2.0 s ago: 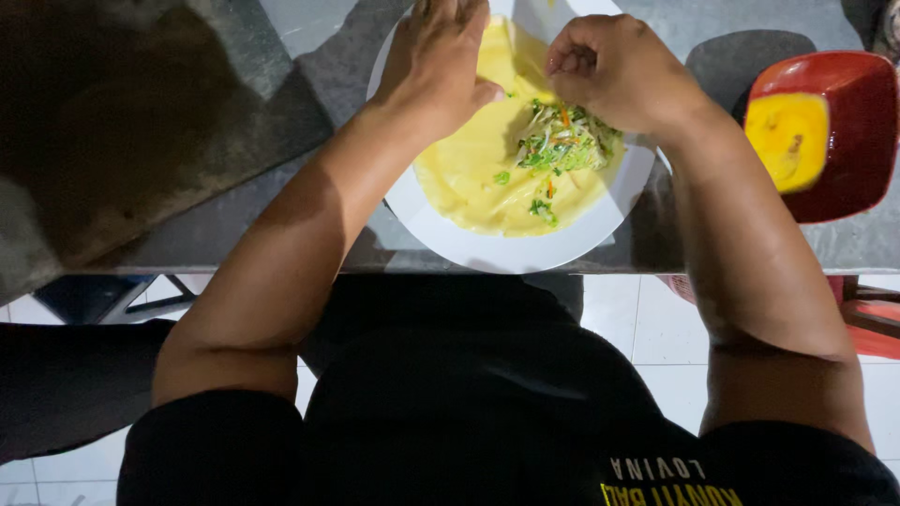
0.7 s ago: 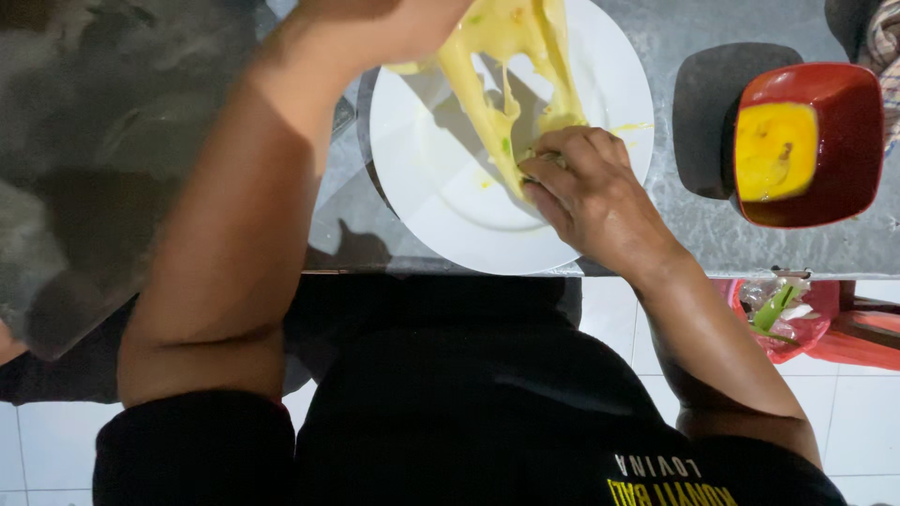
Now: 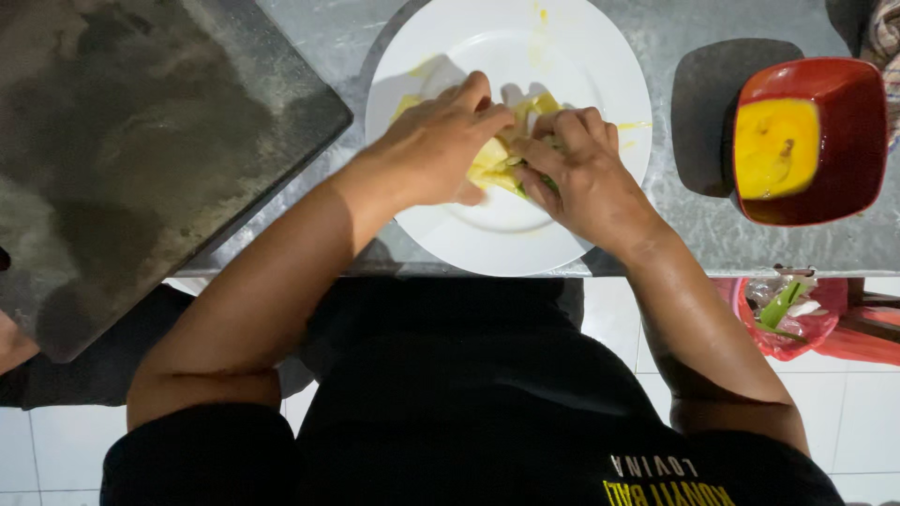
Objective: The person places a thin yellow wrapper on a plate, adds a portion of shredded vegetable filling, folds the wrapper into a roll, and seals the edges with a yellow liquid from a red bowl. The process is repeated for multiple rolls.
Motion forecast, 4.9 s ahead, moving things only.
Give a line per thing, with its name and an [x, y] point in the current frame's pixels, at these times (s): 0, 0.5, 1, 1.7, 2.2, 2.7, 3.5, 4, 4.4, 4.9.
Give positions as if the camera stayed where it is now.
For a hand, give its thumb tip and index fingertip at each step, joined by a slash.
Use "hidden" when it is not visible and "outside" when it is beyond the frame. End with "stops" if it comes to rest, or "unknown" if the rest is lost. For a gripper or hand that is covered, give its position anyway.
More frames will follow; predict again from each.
thin yellow wrapper: [495, 148] [502, 137] [471, 69] [678, 75] [729, 171] [769, 247] stops
portion of shredded vegetable filling: [537, 171] [568, 158] [532, 137] stops
left hand: [475, 199]/[510, 117] [482, 160]/[488, 127] [475, 79]/[459, 51] [596, 119]/outside [498, 167]/[515, 93] [477, 188]/[466, 101] outside outside outside outside
right hand: [519, 180]/[511, 147] [548, 165]/[553, 136] [547, 136]/[563, 87] [751, 35]/[677, 18] unknown

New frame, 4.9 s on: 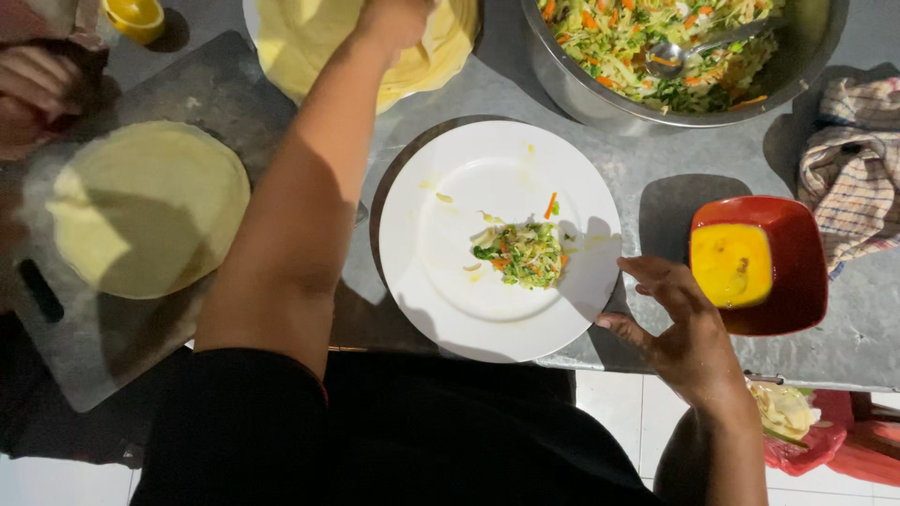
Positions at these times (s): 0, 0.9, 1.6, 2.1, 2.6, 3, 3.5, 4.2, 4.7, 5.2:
thin yellow wrapper: hidden hidden hidden hidden hidden [395, 29] [366, 10] outside outside [354, 25]
left hand: outside/[426, 3] [453, 74]/[449, 55] [449, 112]/[453, 78] [402, 179]/[415, 132] [422, 104]/[427, 66] [451, 98]/[456, 66] outside [283, 4]/outside [275, 4]/outside [273, 10]/outside
right hand: [599, 326]/[622, 268] [587, 335]/[605, 274] [589, 337]/[598, 276] [586, 336]/[594, 276] [584, 335]/[592, 276] [583, 331]/[591, 272] [427, 77]/[420, 52] outside unknown

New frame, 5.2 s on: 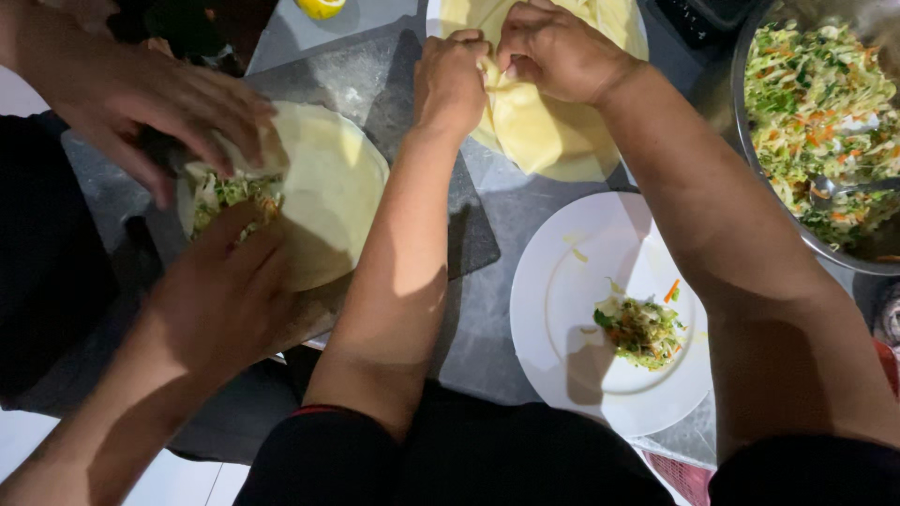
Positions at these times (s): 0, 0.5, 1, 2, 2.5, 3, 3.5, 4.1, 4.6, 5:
thin yellow wrapper: [534, 105] [543, 110] [569, 113] [674, 184] [539, 266] [563, 287] [544, 256] [544, 271] [584, 307] [657, 296]
portion of shredded vegetable filling: [641, 330] [641, 330] [641, 330] [641, 330] [641, 330] [641, 330] [608, 323] [608, 335] [634, 311] [747, 317]
left hand: [474, 75]/[486, 50] [478, 79]/[487, 46] [556, 96]/[559, 92] [698, 150]/[683, 153] [572, 208]/[556, 214] [580, 235]/[576, 241] [540, 239]/[529, 236] [517, 258]/[510, 263] [550, 308]/[550, 298] [609, 247]/[616, 260]
right hand: [512, 78]/[507, 66] [538, 72]/[531, 67] [598, 95]/[583, 69] [732, 171]/[724, 156] [620, 241]/[619, 209] [636, 326]/[644, 264] [589, 346]/[580, 310] [593, 361]/[596, 315] [641, 298]/[634, 289] [759, 282]/[743, 289]

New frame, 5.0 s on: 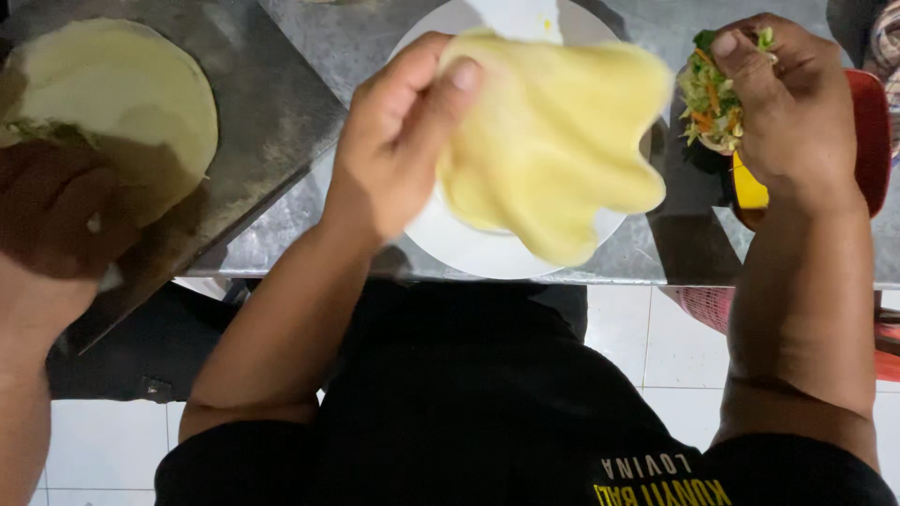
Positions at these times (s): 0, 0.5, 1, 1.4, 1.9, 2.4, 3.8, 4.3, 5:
thin yellow wrapper: [548, 141] [506, 141] [510, 130] [510, 130] [510, 130] [510, 130] [511, 122] [520, 120] [520, 110]
portion of shredded vegetable filling: [717, 96] [559, 156] [511, 168] [518, 174] [515, 179] [519, 181] [510, 173] hidden hidden
left hand: [463, 93]/[489, 103] [441, 106]/[432, 53] [502, 203]/[514, 149] [507, 211]/[523, 163] [499, 239]/[492, 233] [498, 240]/[476, 240] [500, 230]/[503, 200] [502, 137]/[495, 127] [520, 175]/[539, 126]
right hand: [720, 49]/[701, 66] [541, 172]/[536, 146] [538, 191]/[537, 144] [553, 198]/[567, 166] [599, 201]/[598, 178] [734, 70]/[731, 56] [541, 217]/[546, 202] [554, 127]/[561, 118] [556, 128]/[561, 100]

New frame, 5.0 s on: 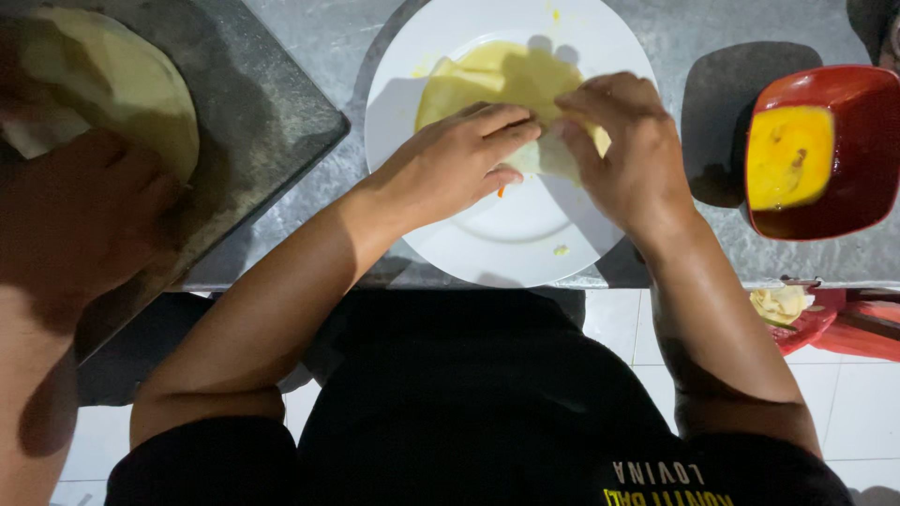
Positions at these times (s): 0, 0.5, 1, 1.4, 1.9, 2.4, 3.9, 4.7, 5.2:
thin yellow wrapper: [517, 115] [520, 115] [510, 120] [507, 126] [504, 118] [515, 113] [523, 125] [497, 101] [489, 96]
left hand: [516, 181]/[537, 131] [516, 185]/[550, 139] [508, 66]/[542, 41] [505, 86]/[511, 67] [500, 46]/[498, 16] [496, 180]/[477, 150] [490, 209]/[488, 201] [755, 185]/[731, 184] [768, 112]/[737, 123]
right hand: [554, 134]/[559, 106] [569, 92]/[584, 57] [553, 96]/[571, 61] [557, 103]/[564, 85] [572, 92]/[574, 79] [543, 188]/[564, 165] [505, 211]/[491, 186] [570, 207]/[567, 182] [522, 232]/[527, 203]

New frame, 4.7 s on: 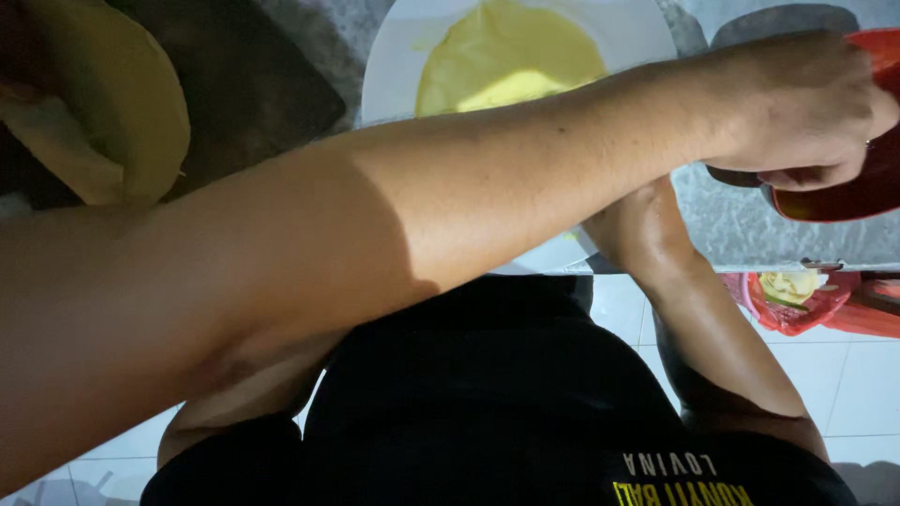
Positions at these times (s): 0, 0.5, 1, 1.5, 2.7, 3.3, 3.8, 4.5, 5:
thin yellow wrapper: [509, 67] [500, 62] [524, 67] [549, 73] [484, 101] [552, 85] [571, 86] [414, 146] [414, 146]
left hand: [794, 163]/[767, 161] [818, 79]/[780, 92] [530, 112]/[518, 115] [516, 125]/[534, 72] [547, 148]/[579, 103] [518, 147]/[559, 99] [520, 149]/[560, 104] [445, 241]/[466, 181] [405, 225]/[412, 175]
right hand: [586, 185]/[583, 158] [533, 213]/[540, 182] [583, 134]/[582, 117] [581, 89]/[594, 77] [305, 45]/[317, 24] [726, 110]/[629, 85] [619, 232]/[633, 134] [335, 87]/[329, 4] [456, 65]/[421, 8]

